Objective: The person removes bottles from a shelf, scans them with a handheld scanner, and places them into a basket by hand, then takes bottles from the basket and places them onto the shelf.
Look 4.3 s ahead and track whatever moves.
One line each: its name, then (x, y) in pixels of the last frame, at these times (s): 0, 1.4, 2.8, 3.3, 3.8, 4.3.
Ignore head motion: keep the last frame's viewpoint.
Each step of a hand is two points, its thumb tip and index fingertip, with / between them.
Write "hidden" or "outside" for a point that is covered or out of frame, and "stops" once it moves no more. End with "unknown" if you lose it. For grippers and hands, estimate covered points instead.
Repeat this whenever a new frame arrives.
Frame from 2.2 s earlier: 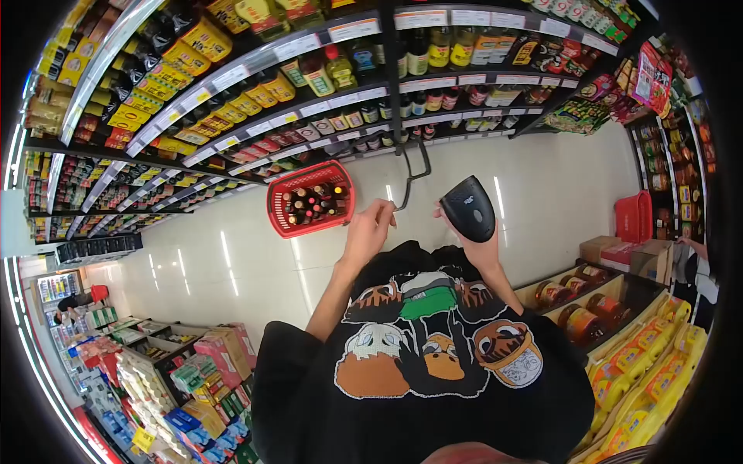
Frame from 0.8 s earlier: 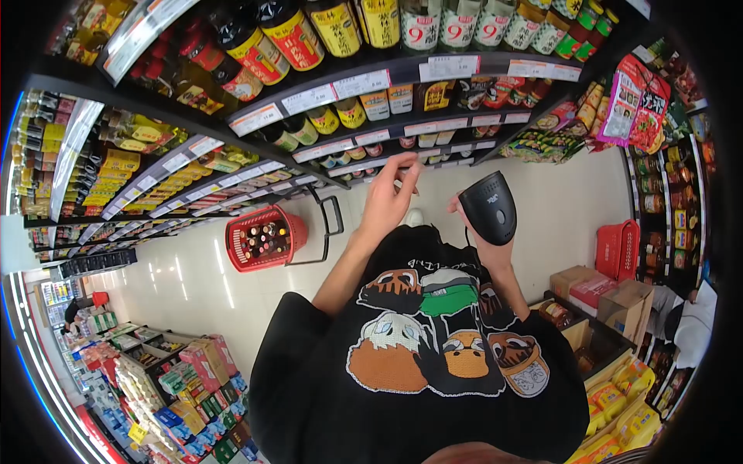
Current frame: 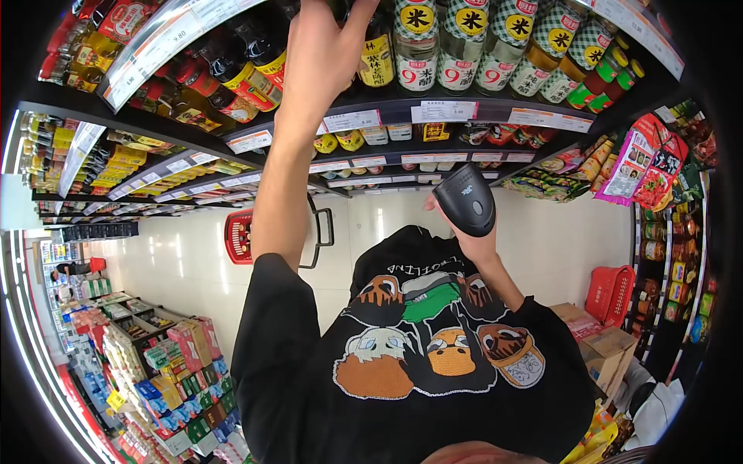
black handheld barcode scanner: (466, 200) (455, 213) (465, 223) (470, 243) (470, 251) (487, 222)
dark vinegar bottle with yellow label: (374, 49) (376, 60) (366, 140) (386, 153) (401, 147) (414, 137)
left hand: outside (373, 19)/(336, 12) (264, 75)/(307, 76) (296, 70)/(342, 73) (315, 61)/(356, 48) (320, 50)/(352, 39)
right hand: (442, 208)/(441, 201) (429, 228)/(433, 207) (435, 225)/(448, 168) (428, 240)/(451, 194) (415, 249)/(455, 198) (463, 219)/(463, 170)

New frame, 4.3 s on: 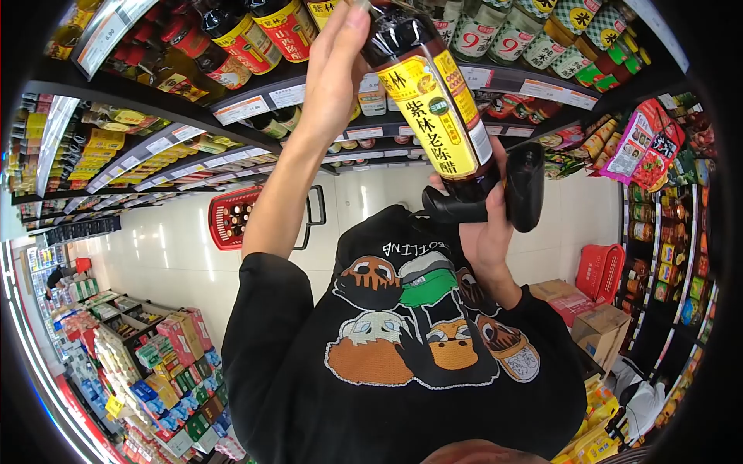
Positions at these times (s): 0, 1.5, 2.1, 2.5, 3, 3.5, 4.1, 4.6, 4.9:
black handheld barcode scanner: (519, 190) (501, 179) (492, 181) (488, 183) (503, 199) (513, 227) (544, 310) (490, 349) (459, 359)
dark vinegar bottle with yellow label: (427, 102) (425, 99) (415, 107) (414, 118) (418, 121) (428, 152) (477, 284) (418, 328) (348, 349)
left hand: outside outside/(429, 1) outside outside/(406, 2) (354, 7)/outside (345, 77)/(420, 52) (412, 296)/(487, 199) (372, 333)/(425, 289) (312, 327)/(353, 310)
right hand: (499, 185)/(487, 136) (479, 177)/(465, 136) (467, 183)/(454, 144) (469, 189)/(434, 142) (481, 203)/(455, 148) (481, 235)/(483, 169) (514, 327)/(518, 263) (459, 336)/(476, 304) (451, 366)/(444, 343)

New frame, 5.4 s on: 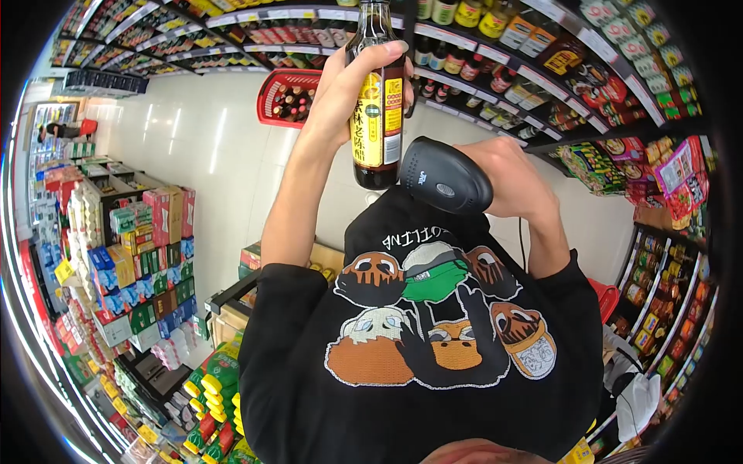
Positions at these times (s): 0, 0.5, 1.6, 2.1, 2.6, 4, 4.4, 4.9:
black handheld barcode scanner: (446, 175) (314, 157) (259, 50) (269, 78) (319, 106) (342, 102) stops
dark vinegar bottle with yellow label: (376, 102) (249, 112) (192, 57) (220, 89) (266, 105) (332, 95) stops
left hand: (394, 45)/(408, 68) (247, 74)/(261, 81) (161, 55)/(169, 41) (187, 82)/(210, 80) (238, 94)/(245, 95) (334, 94)/(327, 94) stops
right hand: (458, 190)/(458, 170) (326, 166)/(321, 151) (236, 64)/(247, 46) (251, 87)/(259, 80) (306, 108)/(313, 104) (331, 110)/(330, 107) stops

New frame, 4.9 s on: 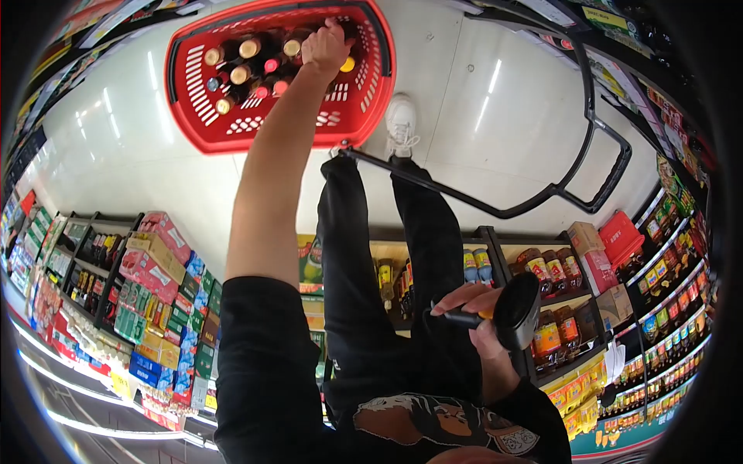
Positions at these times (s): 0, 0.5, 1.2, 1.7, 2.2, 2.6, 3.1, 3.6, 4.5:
black handheld barcode scanner: (514, 311) outside outside outside outside (604, 439) (628, 416) hidden hidden
left hand: (351, 38)/(328, 21) (313, 267)/(297, 265) outside outside outside (573, 438)/(566, 434) (629, 396)/(628, 391) unknown
right hand: (476, 327)/(469, 305) outside outside outside outside (590, 446)/(595, 445) (623, 421)/(626, 419) unknown

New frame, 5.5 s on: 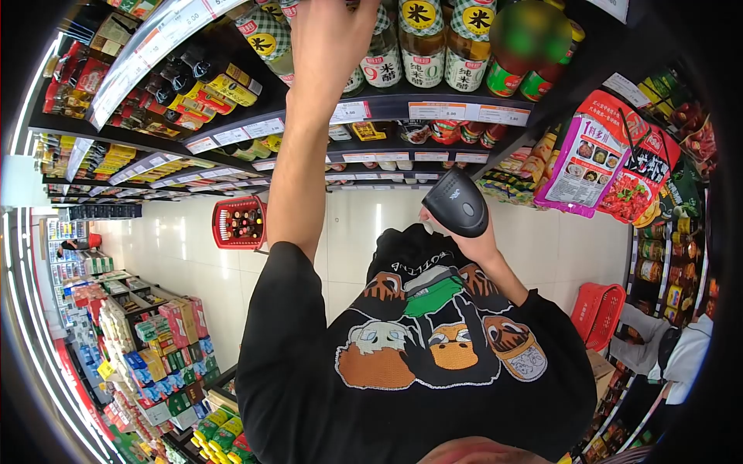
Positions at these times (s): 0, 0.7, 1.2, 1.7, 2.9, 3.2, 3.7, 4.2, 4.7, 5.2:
black handheld barcode scanner: (455, 203) (464, 199) (467, 199) (463, 201) (492, 251) (451, 264) (455, 259) (459, 244) (473, 210) (472, 208)
clear rice vinegar bottle with green checkered label: (378, 49) (382, 55) (380, 57) (355, 49) (364, 156) (370, 159) (376, 159) (384, 162) (366, 163) (373, 158)
left hand: outside outside (387, 1)/outside (382, 34)/(325, 16) (273, 180)/(323, 70) (278, 152)/(338, 100) (288, 142)/(347, 104) (315, 132)/(365, 123) (266, 150)/(333, 113) (266, 141)/(324, 84)
right hand: (432, 215)/(433, 207) (438, 216)/(440, 201) (441, 209)/(441, 204) (437, 214)/(438, 206) (439, 246)/(461, 195) (413, 247)/(425, 221) (429, 238)/(423, 185) (422, 241)/(432, 179) (440, 231)/(433, 178) (449, 220)/(431, 172)

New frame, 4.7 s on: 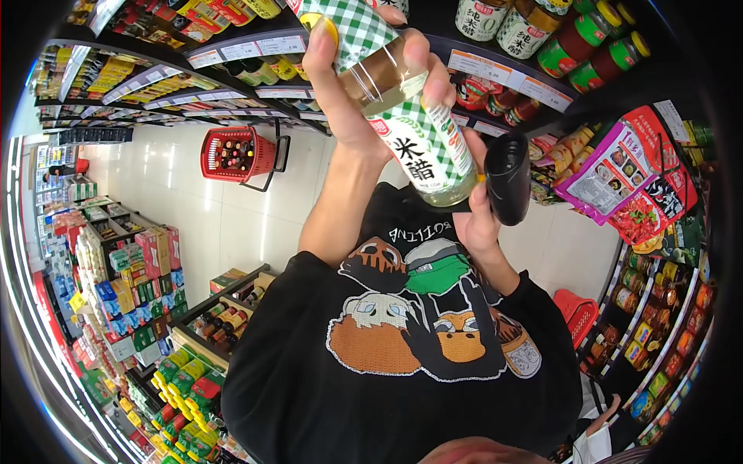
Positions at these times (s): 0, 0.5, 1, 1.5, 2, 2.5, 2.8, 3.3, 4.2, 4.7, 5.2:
black handheld barcode scanner: (507, 177) (507, 175) (494, 172) (470, 156) (397, 171) (271, 243) (241, 252) (220, 269) (216, 269) (192, 239) (160, 189)
clear rice vinegar bottle with green checkered label: (395, 99) (404, 93) (401, 83) (372, 92) (287, 128) (183, 213) (173, 231) (151, 246) (152, 252) (129, 263) (120, 228)
left hand: (293, 41)/(394, 14) (299, 24)/outside (327, 6)/outside (298, 11)/outside (213, 70)/(249, 64) (128, 194)/(135, 170) (128, 214)/(141, 203) (123, 230)/(132, 221) (132, 238)/(138, 232) (115, 262)/(118, 245) (99, 240)/(102, 220)
right hand: (471, 190)/(467, 132) (484, 180)/(466, 125) (449, 169)/(472, 121) (451, 156)/(424, 127) (365, 168)/(353, 134) (241, 250)/(254, 202) (219, 258)/(228, 222) (225, 289)/(228, 282) (219, 289)/(218, 277) (189, 255)/(186, 244) (154, 206)/(157, 196)

